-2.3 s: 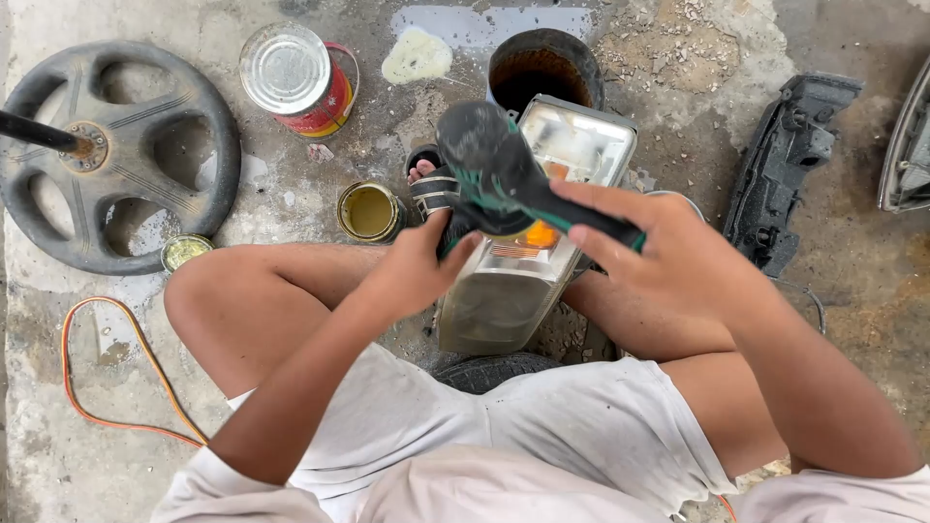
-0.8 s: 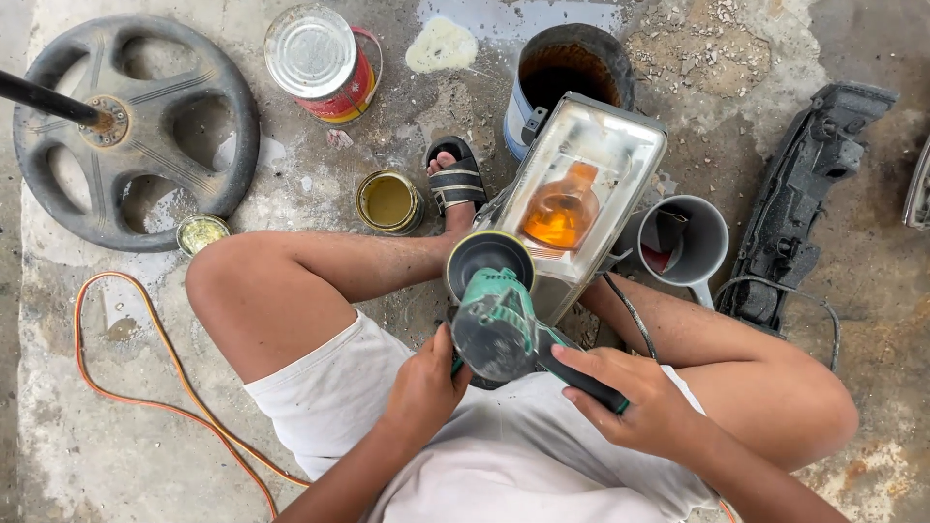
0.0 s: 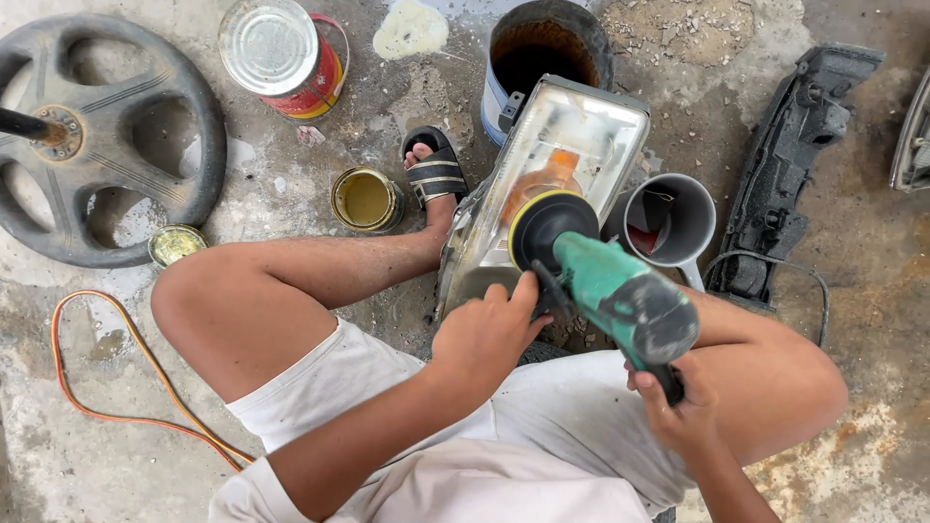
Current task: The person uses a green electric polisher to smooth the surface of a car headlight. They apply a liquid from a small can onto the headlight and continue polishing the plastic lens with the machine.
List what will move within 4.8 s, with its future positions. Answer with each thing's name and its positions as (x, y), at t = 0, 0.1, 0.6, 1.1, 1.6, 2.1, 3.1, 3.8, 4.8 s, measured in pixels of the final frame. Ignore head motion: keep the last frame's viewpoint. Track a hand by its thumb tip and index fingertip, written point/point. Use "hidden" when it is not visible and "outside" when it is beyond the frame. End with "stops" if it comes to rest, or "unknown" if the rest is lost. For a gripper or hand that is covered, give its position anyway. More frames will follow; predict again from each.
green electric polisher: (603, 279) (613, 267) (565, 142) (514, 273) (561, 154) (576, 232) (573, 320) (614, 208) (588, 40)
left hand: (548, 320)/(524, 279) (557, 302)/(532, 261) (508, 211)/(477, 195) (472, 322)/(442, 291) (508, 225)/(475, 212) (517, 283)/(491, 256) (531, 364)/(502, 327) (542, 264)/(522, 247) (468, 113)/(475, 84)
right hand: (645, 377)/(653, 359) (656, 363)/(665, 356) (640, 228)/(634, 186) (581, 352)/(576, 322) (634, 238)/(626, 197) (631, 319)/(632, 283) (641, 388)/(644, 361) (671, 292)/(672, 257) (648, 84)/(635, 66)

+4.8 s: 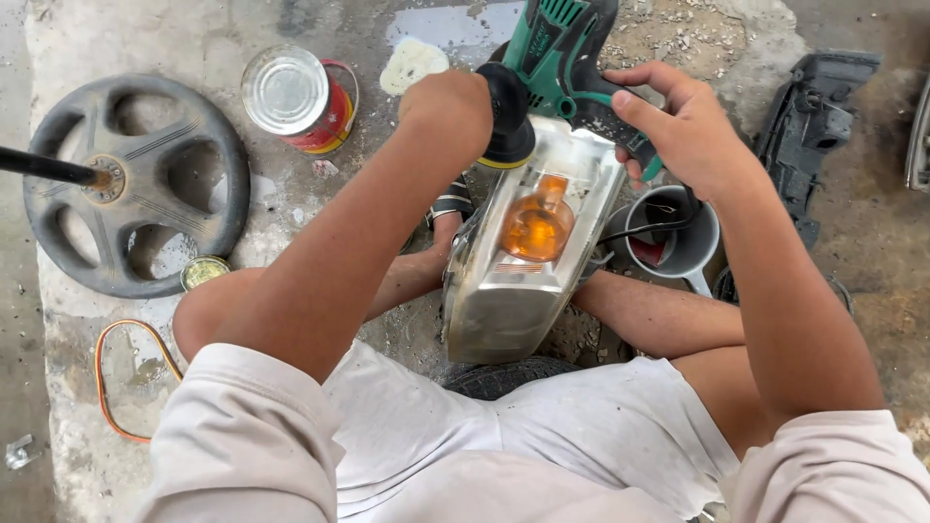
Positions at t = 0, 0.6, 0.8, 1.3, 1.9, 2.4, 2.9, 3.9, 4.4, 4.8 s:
green electric polisher: (559, 65) (608, 76) (623, 76) (659, 87) (715, 102) (648, 86) (637, 81) (534, 76) (596, 204) (789, 203)
left hand: (455, 138)/(462, 111) (498, 144)/(513, 91) (512, 147)/(528, 96) (538, 156)/(553, 109) (585, 174)/(600, 129) (525, 149)/(542, 103) (518, 148)/(536, 97) (429, 143)/(451, 119) (506, 250)/(513, 217) (471, 246)/(431, 218)
right hand: (614, 102)/(603, 86) (666, 119)/(656, 103) (686, 119)/(675, 104) (721, 125)/(709, 107) (775, 153)/(763, 134) (705, 128)/(692, 111) (696, 122)/(683, 107) (597, 123)/(581, 98) (541, 262)/(555, 286) (696, 232)/(690, 262)

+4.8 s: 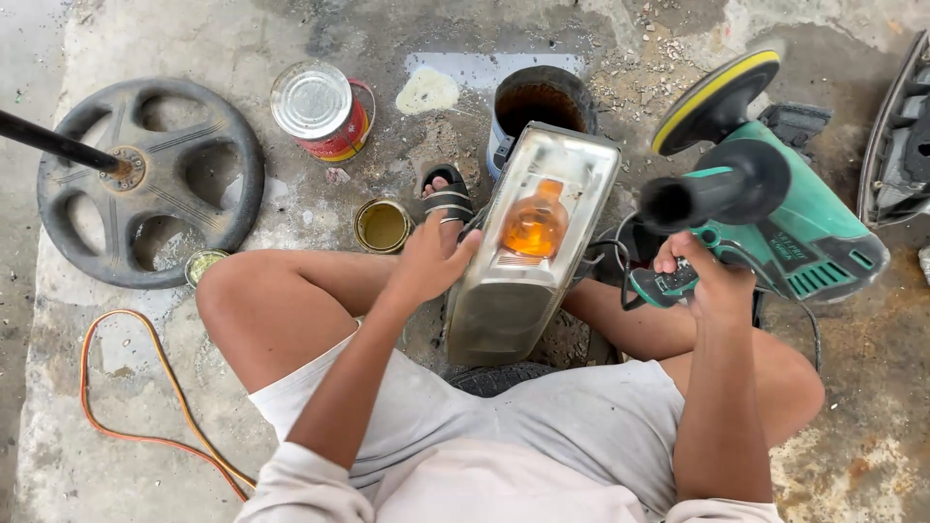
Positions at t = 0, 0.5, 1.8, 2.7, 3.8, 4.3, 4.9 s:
green electric polisher: (756, 203) (809, 227) (902, 251) (892, 250) (868, 229) (859, 228) (852, 216)
car headlight with amber indicator: (527, 244) (522, 248) (433, 179) (479, 232) (541, 237) (553, 241) (548, 258)
left hand: (483, 234)/(445, 213) (474, 229)/(464, 228) (491, 292)/(489, 242) (553, 344)/(560, 311) (605, 314)/(605, 292) (589, 144)/(573, 111) (582, 163)/(562, 163)
right hand: (680, 228)/(675, 255) (728, 232)/(728, 219) (804, 256)/(799, 243) (784, 257)/(786, 233) (785, 240)/(774, 221) (773, 240)/(764, 225) (769, 242)/(760, 227)

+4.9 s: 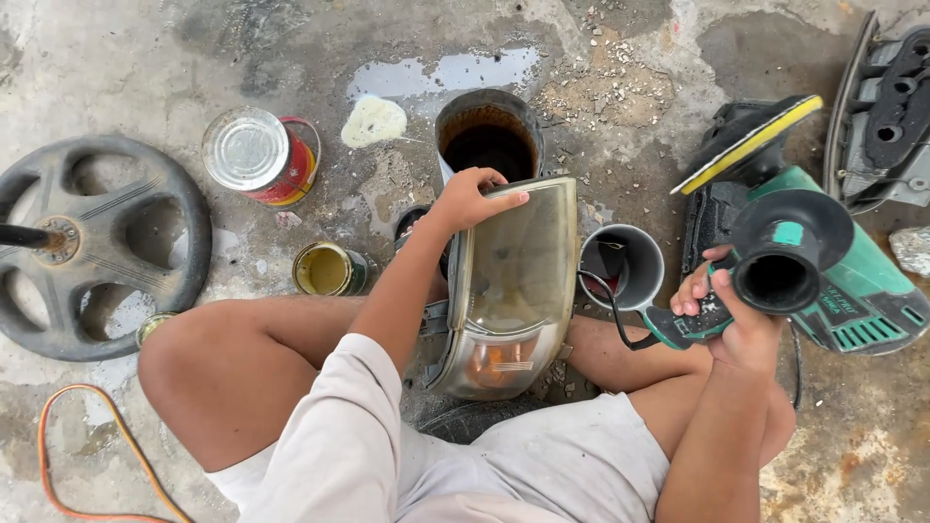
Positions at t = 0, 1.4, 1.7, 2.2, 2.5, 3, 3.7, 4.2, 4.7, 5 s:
green electric polisher: (799, 247) (706, 213) (710, 212) (715, 221) (721, 238) (739, 230) (758, 254) (786, 268) stops
car headlight with amber indicator: (509, 288) (489, 283) stops
left hand: (524, 197)/(508, 194) (371, 301)/(338, 285) (376, 283)/(334, 277) (364, 281)/(345, 271) (362, 288)/(332, 256) (377, 277)/(336, 272) (477, 351)/(475, 321) (505, 374)/(500, 330) (529, 316)/(519, 268) (498, 337)/(487, 284)
right hand: (718, 278)/(709, 258) (672, 257)/(659, 240) (674, 253)/(661, 237) (670, 260)/(658, 244) (678, 269)/(666, 252) (708, 259)/(695, 243) (689, 277)/(675, 264) (706, 282)/(692, 267) stops

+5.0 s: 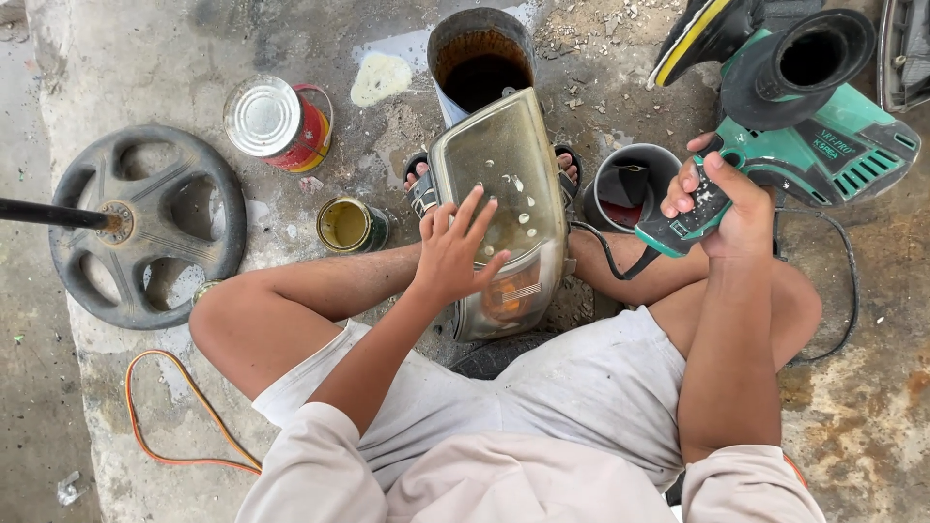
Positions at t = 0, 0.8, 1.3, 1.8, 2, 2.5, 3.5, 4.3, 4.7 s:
green electric polisher: (796, 123) (752, 121) (752, 123) (758, 124) (756, 125) (758, 125) (754, 127) (756, 120) (709, 111)
left hand: (508, 253)/(493, 204) (498, 299)/(491, 240) (486, 321)/(484, 259) (479, 288)/(459, 224) (489, 307)/(475, 236) (515, 324)/(514, 250) (553, 271)/(569, 206) (430, 200)/(401, 150) (368, 247)/(357, 223)
right hand: (710, 156)/(694, 150) (687, 160)/(671, 156) (684, 160)/(669, 156) (690, 161)/(674, 157) (688, 161)/(673, 157) (685, 162)/(669, 158) (683, 166)/(666, 157) (685, 159)/(669, 157) (667, 154)/(652, 151)

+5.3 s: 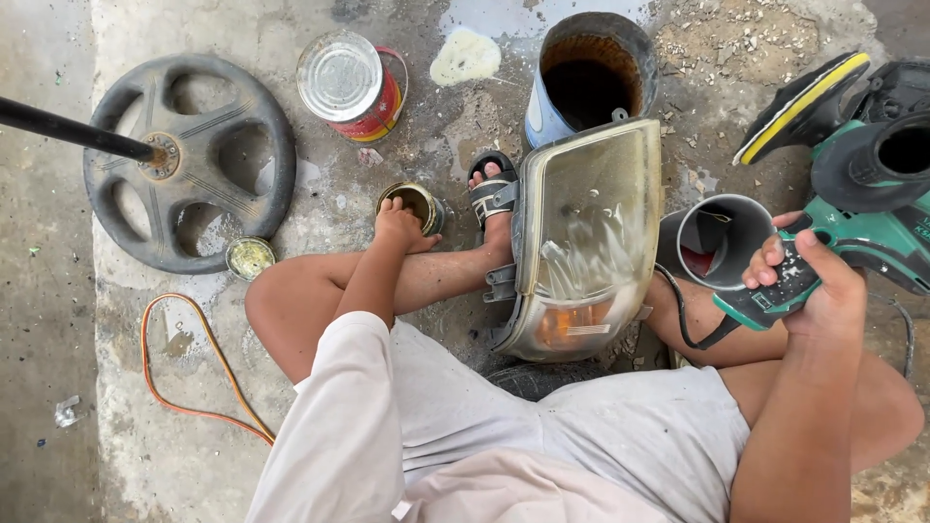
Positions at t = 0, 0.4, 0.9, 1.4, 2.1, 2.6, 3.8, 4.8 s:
green electric polisher: (865, 203) (879, 207) (890, 204) (926, 227) outside (921, 238) (910, 223) (876, 233)
left hand: (443, 239)/(416, 226) (449, 241)/(415, 226) (442, 227)/(409, 225) (575, 263)/(576, 218) (591, 219)/(596, 146) (590, 224)/(593, 155) (687, 199)/(667, 113) (586, 298)/(568, 226)
right hand: (803, 235)/(778, 224) (805, 237)/(781, 230) (812, 239)/(788, 230) (833, 248)/(805, 238) (846, 257)/(822, 246) (827, 261)/(806, 250) (820, 248)/(795, 240) (794, 257)/(773, 250)

